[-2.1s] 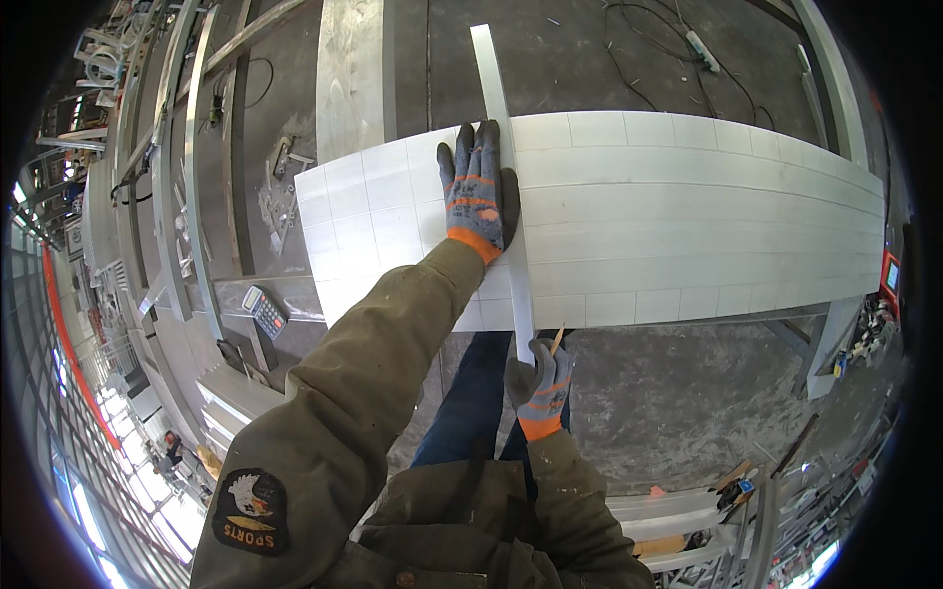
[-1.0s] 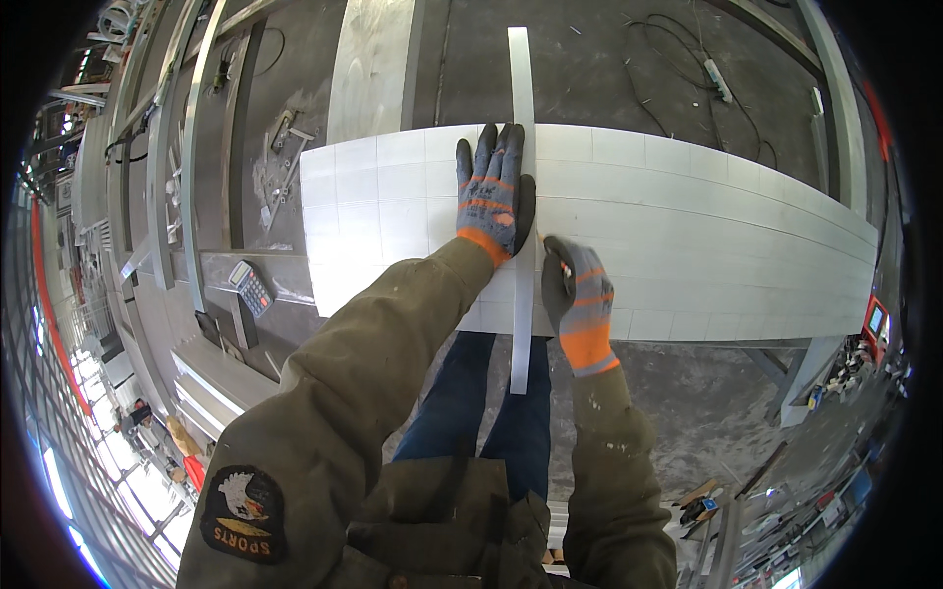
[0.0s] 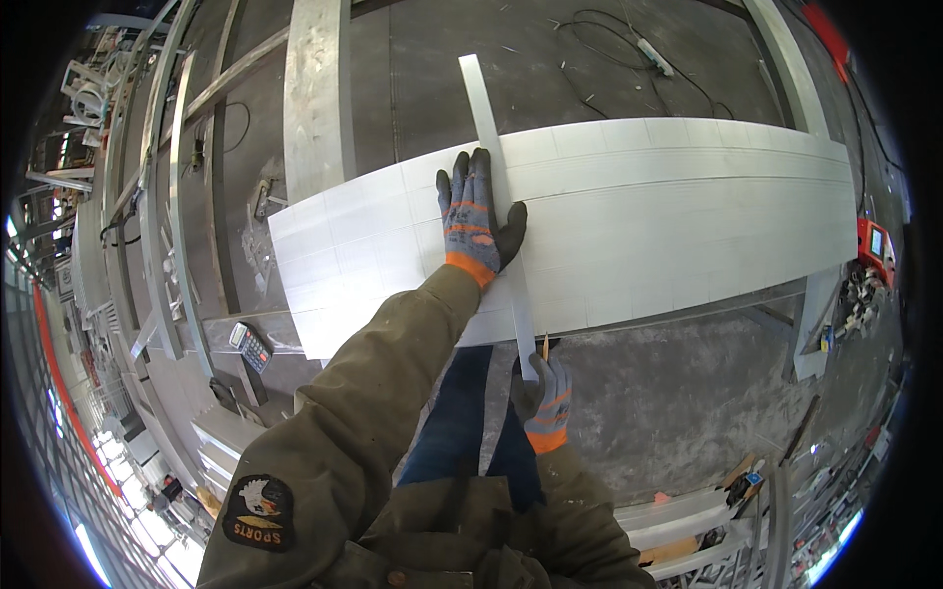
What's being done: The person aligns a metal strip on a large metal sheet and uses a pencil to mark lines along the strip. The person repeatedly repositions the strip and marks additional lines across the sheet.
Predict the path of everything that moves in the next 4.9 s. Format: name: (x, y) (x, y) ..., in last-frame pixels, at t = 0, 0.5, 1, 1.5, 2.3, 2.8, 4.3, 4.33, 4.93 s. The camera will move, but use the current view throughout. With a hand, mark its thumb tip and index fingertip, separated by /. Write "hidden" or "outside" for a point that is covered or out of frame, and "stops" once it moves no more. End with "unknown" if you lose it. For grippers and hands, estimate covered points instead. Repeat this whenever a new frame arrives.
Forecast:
long narrow metal strip: (502, 215) (500, 219) (496, 215) (498, 216) (500, 218) (503, 229) hidden hidden (529, 216)
wooden pencil: (547, 350) (544, 351) (544, 351) (544, 350) (542, 350) (571, 350) hidden hidden (578, 363)
right hand: (518, 380)/(536, 355) (517, 380)/(533, 356) (517, 382)/(532, 355) (518, 382)/(532, 355) (515, 380)/(532, 354) (547, 362)/(562, 339) (549, 331)/(546, 308) (550, 346)/(549, 323) (536, 392)/(559, 361)

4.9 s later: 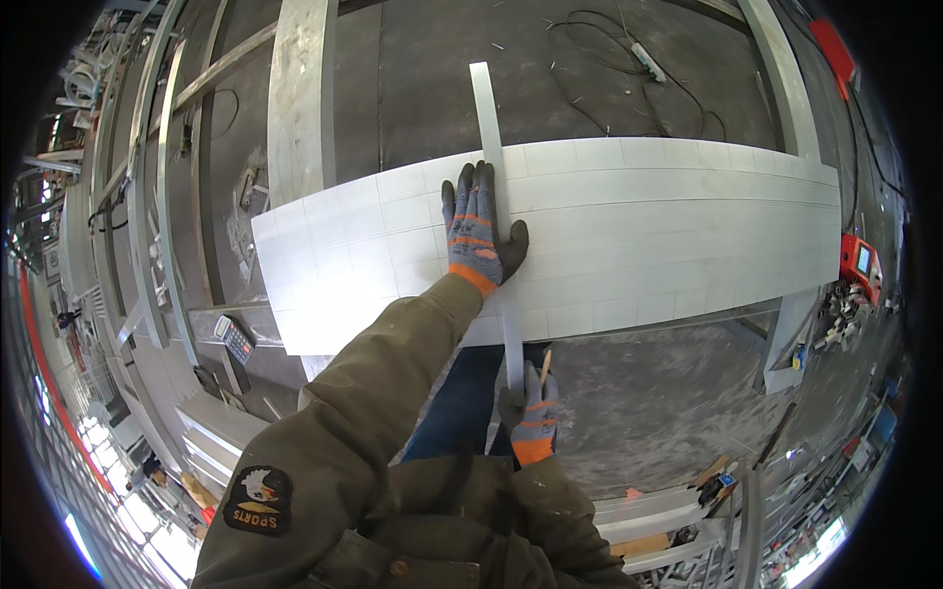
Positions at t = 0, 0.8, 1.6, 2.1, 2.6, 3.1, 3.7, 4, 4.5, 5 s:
long narrow metal strip: (502, 225) (510, 223) (515, 226) (514, 225) (514, 223) (517, 223) stops
wooden pencil: (545, 367) (553, 367) (558, 366) (559, 365) (559, 365) (563, 363) (566, 213) (552, 198) stops
left hand: (516, 225)/(483, 165) (524, 220)/(496, 166) stops
right hand: (504, 392)/(527, 364) (516, 392)/(538, 360) (522, 391)/(542, 358) (522, 390)/(542, 359) (521, 391)/(541, 359) (526, 389)/(546, 357) (566, 219)/(565, 200) (547, 201)/(546, 183) (543, 204)/(544, 186) (549, 211)/(545, 197)

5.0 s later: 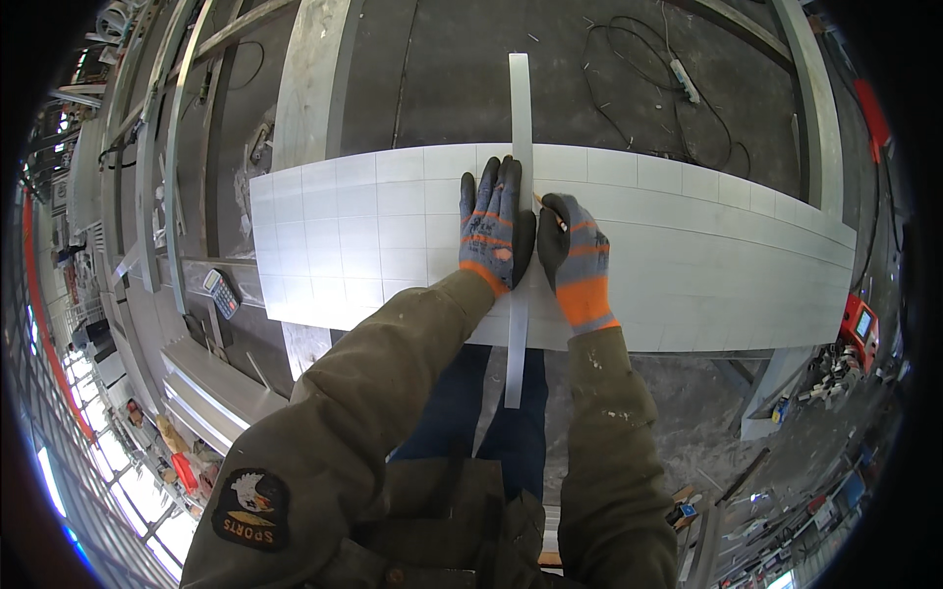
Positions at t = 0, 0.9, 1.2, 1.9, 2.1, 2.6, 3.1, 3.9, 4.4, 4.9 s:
long narrow metal strip: (522, 227) (515, 227) (550, 229) (548, 231) (547, 229) (550, 224) (551, 224) (543, 220) (553, 229) (556, 233)
wooden pencil: (548, 209) (538, 371) (567, 370) (566, 369) (566, 368) (565, 369) (565, 370) (567, 371) (567, 370) (616, 250)
right hand: (549, 218)/(547, 202) (498, 396)/(525, 370) (526, 393)/(552, 369) (528, 393)/(552, 369) (528, 393)/(551, 368) (527, 392)/(553, 369) (527, 391)/(553, 368) (529, 391)/(554, 369) (528, 391)/(553, 368) (609, 267)/(621, 244)

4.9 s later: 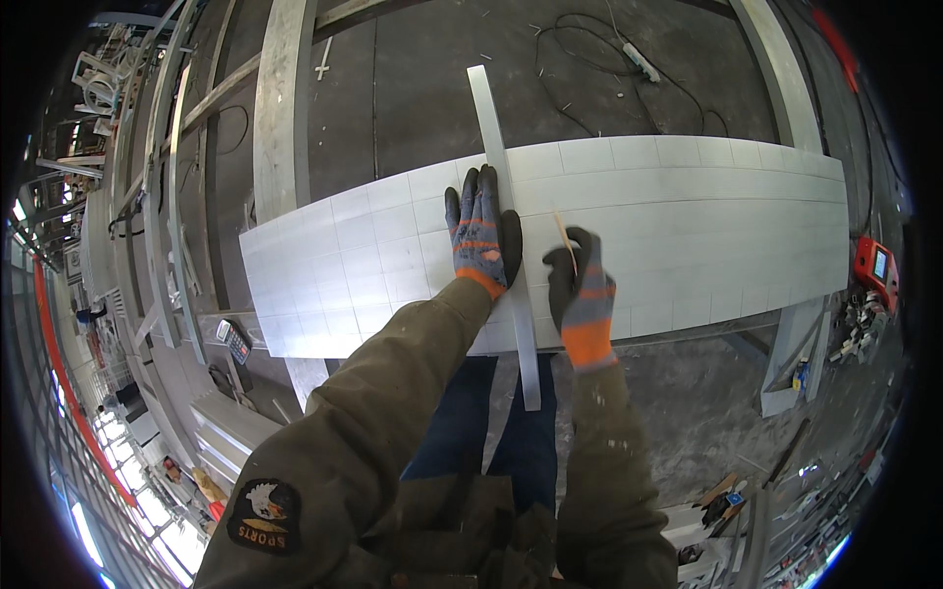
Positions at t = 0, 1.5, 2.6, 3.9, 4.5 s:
long narrow metal strip: (508, 237) (522, 229) (536, 228) stops
wooden pencil: (566, 240) (561, 365) (580, 359) stops
left hand: (510, 215)/(488, 170) (535, 219)/(502, 163) (547, 206)/(517, 158) stops
right hand: (563, 259)/(570, 234) (528, 397)/(554, 369) (547, 389)/(575, 358) stops

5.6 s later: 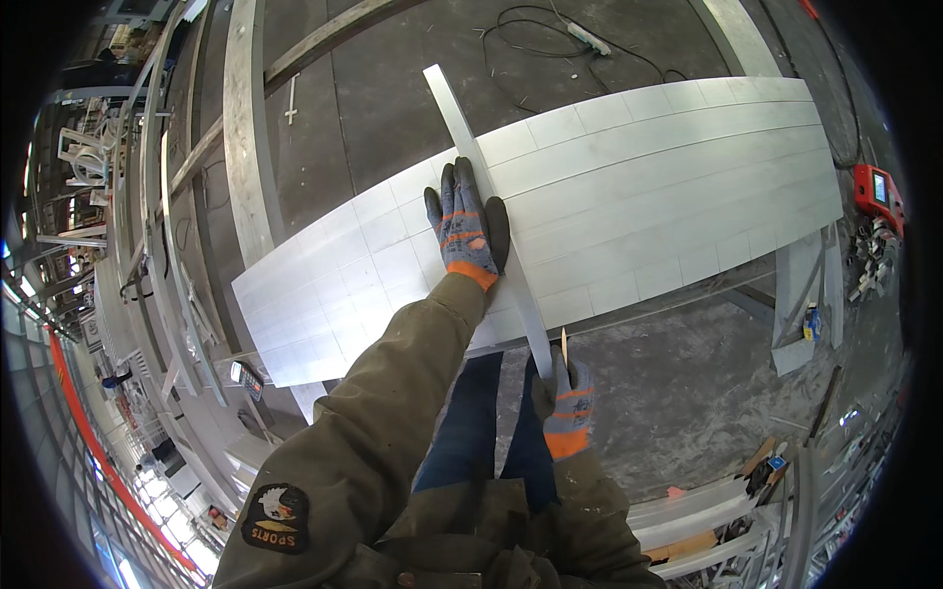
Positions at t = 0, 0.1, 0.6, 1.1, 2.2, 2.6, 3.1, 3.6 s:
long narrow metal strip: (494, 221) (494, 221) (495, 221) (496, 227) (500, 228) (525, 212) stops
wooden pencil: (564, 348) (565, 348) (564, 348) (518, 208) (571, 356) (594, 352) (600, 343) (595, 343)
left hand: (495, 202)/(462, 162) (495, 201)/(462, 162) (494, 202)/(464, 162) (492, 205)/(465, 165) (502, 211)/(466, 168) (541, 211)/(496, 157) stops
right hand: (536, 384)/(555, 351) (536, 383)/(556, 351) (539, 382)/(559, 351) (540, 227)/(533, 206) (554, 394)/(567, 363) (564, 388)/(584, 358) (575, 381)/(595, 346) (569, 382)/(589, 349)

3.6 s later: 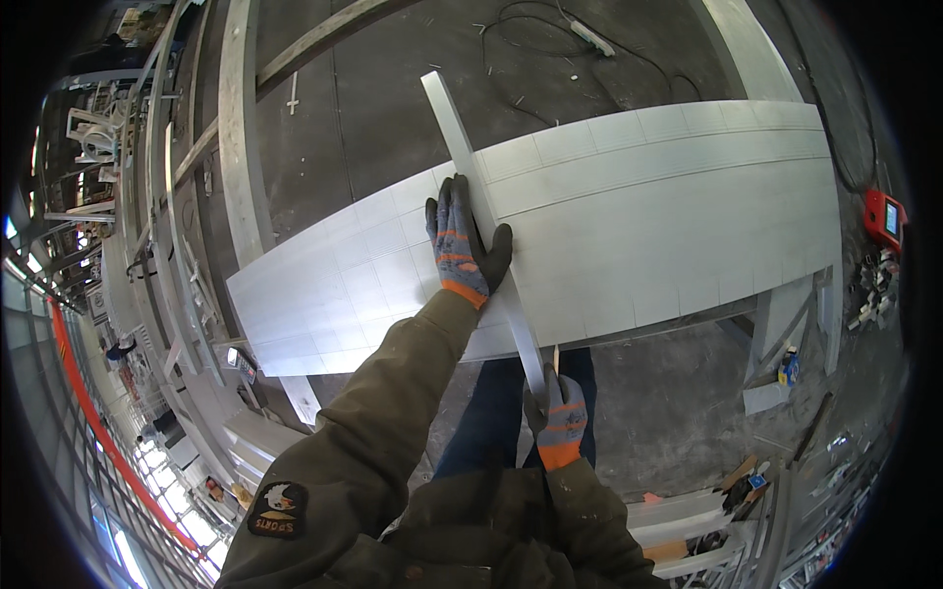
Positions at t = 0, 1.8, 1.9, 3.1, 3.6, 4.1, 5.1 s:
long narrow metal strip: (488, 236) (495, 232) (495, 232) hidden (507, 231) (503, 234) (527, 222)
wooden pencil: (556, 361) (557, 360) (557, 360) (508, 195) (530, 261) (566, 375) (590, 354)
right hand: (526, 395)/(549, 366) (528, 397)/(550, 364) (528, 397)/(550, 365) (528, 231)/(519, 194) (548, 303)/(539, 272) (562, 409)/(569, 380) (562, 386)/(584, 355)

